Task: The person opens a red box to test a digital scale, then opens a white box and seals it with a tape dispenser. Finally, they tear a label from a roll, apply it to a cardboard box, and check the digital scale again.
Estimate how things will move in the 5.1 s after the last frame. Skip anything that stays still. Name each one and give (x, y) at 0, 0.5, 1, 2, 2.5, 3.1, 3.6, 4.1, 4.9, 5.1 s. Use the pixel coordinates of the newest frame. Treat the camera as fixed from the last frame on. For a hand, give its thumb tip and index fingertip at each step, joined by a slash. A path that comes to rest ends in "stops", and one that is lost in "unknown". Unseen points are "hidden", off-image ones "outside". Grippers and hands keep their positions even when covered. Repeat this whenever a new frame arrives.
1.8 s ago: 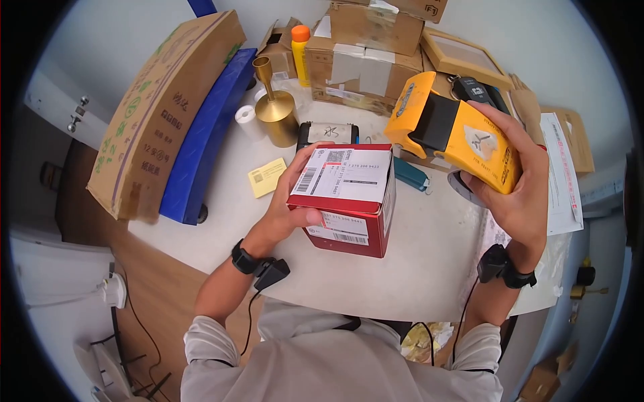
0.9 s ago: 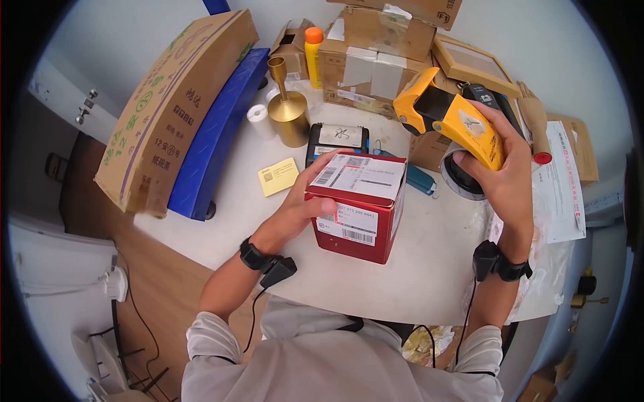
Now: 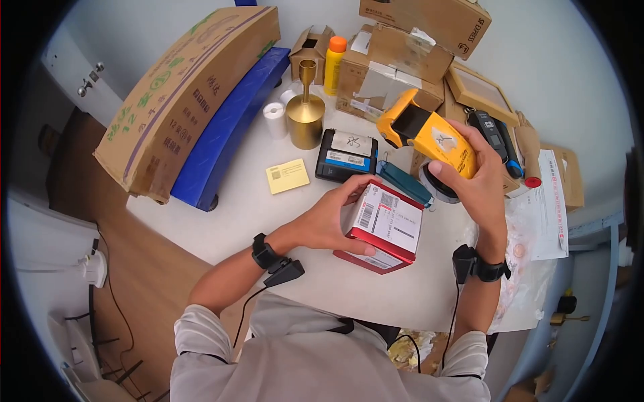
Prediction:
red box with shipping labels: (384, 226) (387, 230) (385, 231) (394, 228) (543, 227) (576, 125) (529, 109) stops
yellow tape dispenser: (431, 137) (361, 104) (357, 113) (368, 119) stops
wooden mannequin hand: (526, 149) (526, 149) (526, 149) (526, 149) (526, 149) (526, 149) (526, 149) (560, 153) (497, 171) (416, 225)
left hand: (370, 257)/(378, 178) (372, 264)/(384, 185) (372, 265)/(386, 187) (373, 261)/(379, 181) (374, 268)/(394, 201) (372, 264)/(395, 208) (375, 264)/(395, 209) unknown
right hand: (427, 165)/(444, 123) (364, 125)/(374, 91) (360, 131)/(366, 100) (396, 277)/(399, 205) (552, 240)/(567, 224) (577, 121)/(592, 139) (533, 117)/(553, 117) (546, 161)/(562, 161) (502, 220)/(516, 170) (450, 251)/(446, 199)

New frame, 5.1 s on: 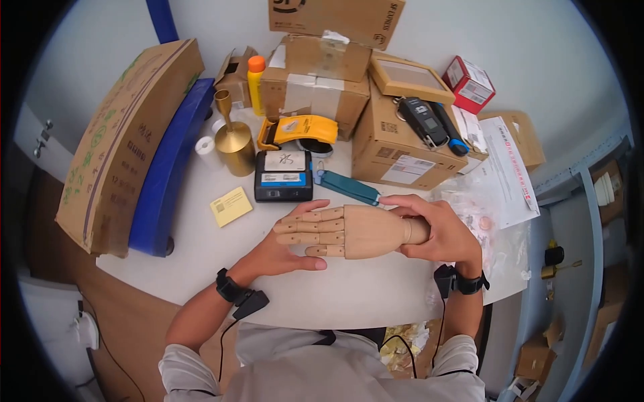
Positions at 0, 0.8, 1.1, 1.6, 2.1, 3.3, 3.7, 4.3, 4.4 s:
wooden mannequin hand: (357, 231) (327, 227) (325, 226) (325, 229) (332, 226) (334, 235) (334, 235) (341, 225) (341, 225)
left hand: (326, 269)/(329, 204) (299, 203)/(321, 202) (304, 208)/(321, 204) (312, 222)/(324, 208) (326, 243)/(327, 203) (329, 269)/(330, 209) (328, 257)/(328, 209) (302, 219)/(320, 203) (301, 219)/(319, 202)
right hand: (404, 247)/(386, 197) (362, 242)/(357, 216) unknown

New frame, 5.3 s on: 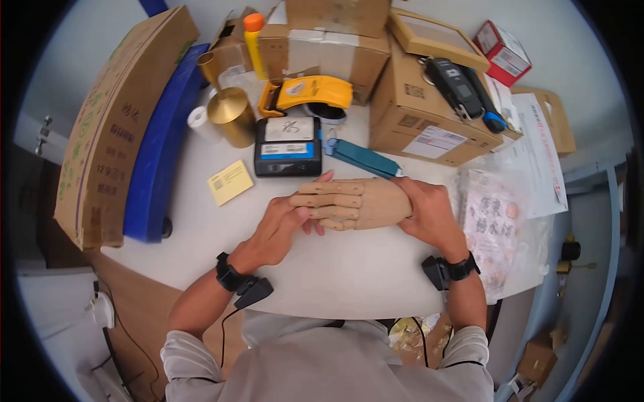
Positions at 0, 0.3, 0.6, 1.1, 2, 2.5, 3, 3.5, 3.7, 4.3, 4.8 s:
wooden mannequin hand: (356, 204) (366, 194) (513, 97) (522, 109) (512, 104) (515, 114) stops
left hand: (310, 209)/(335, 200) (291, 210)/(328, 186) (305, 209)/(333, 185) (313, 215)/(339, 193) (317, 215)/(338, 202) (335, 215)/(334, 219) (358, 217)/(352, 224) (355, 220)/(349, 223) (356, 221)/(351, 220) (356, 221)/(350, 222) (356, 221)/(347, 224)
right hand: (401, 208)/(393, 184) (399, 207)/(400, 180) (475, 148)/(490, 133) (526, 146)/(533, 132) (516, 119)/(537, 104) (338, 207)/(353, 204) (337, 207)/(369, 204) (333, 208)/(362, 208) stops

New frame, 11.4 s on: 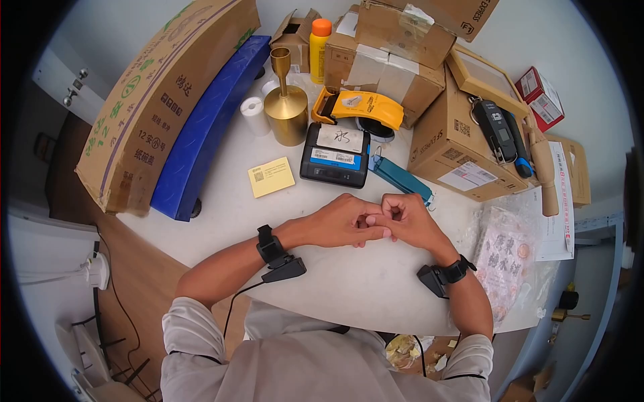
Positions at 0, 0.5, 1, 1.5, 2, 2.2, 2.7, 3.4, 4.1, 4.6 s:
small open cardboard box: (294, 39) (294, 39) (294, 39) (294, 39) (294, 39) (294, 39) (299, 36) (291, 2) (399, 168) (401, 249)
left hand: (388, 235)/(378, 236) (389, 234)/(379, 236) (389, 235)/(378, 236) (388, 236)/(382, 234) (320, 60)/(315, 81) outside (297, 33)/(275, 39) outside (290, 52)/(284, 77) (295, 142)/(290, 117)
right hand: (369, 220)/(397, 222) (369, 219)/(395, 223) (368, 219)/(394, 223) (369, 220)/(396, 224) (379, 212)/(389, 226) (378, 211)/(388, 227) (376, 213)/(391, 225) (376, 214)/(388, 225) (454, 185)/(403, 178) (428, 213)/(424, 206)

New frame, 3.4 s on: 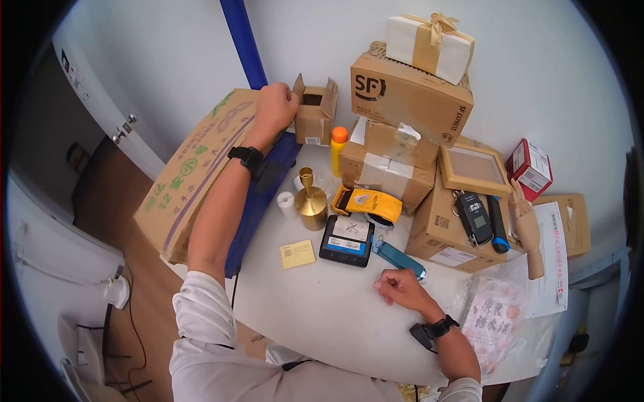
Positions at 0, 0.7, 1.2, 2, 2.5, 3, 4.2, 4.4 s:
small open cardboard box: (315, 113) (343, 282) (380, 313) (358, 318) stops
white label roll: (287, 204) (287, 204) (287, 204) (285, 199) (326, 287) (342, 269) (330, 298) (329, 298)
left hand: (292, 95)/(286, 98) (307, 213)/(305, 219) (313, 244)/(310, 226) (292, 211)/(288, 192) (320, 297)/(316, 253) (354, 283)/(365, 258) (344, 295)/(348, 280) (346, 288)/(350, 282)
right hand: (374, 286)/(384, 294) (424, 270)/(392, 262) (414, 287)/(414, 280) (450, 290)/(438, 267) (348, 311)/(367, 272) (358, 283)/(371, 285) (368, 298)/(379, 300) (362, 296)/(374, 300)

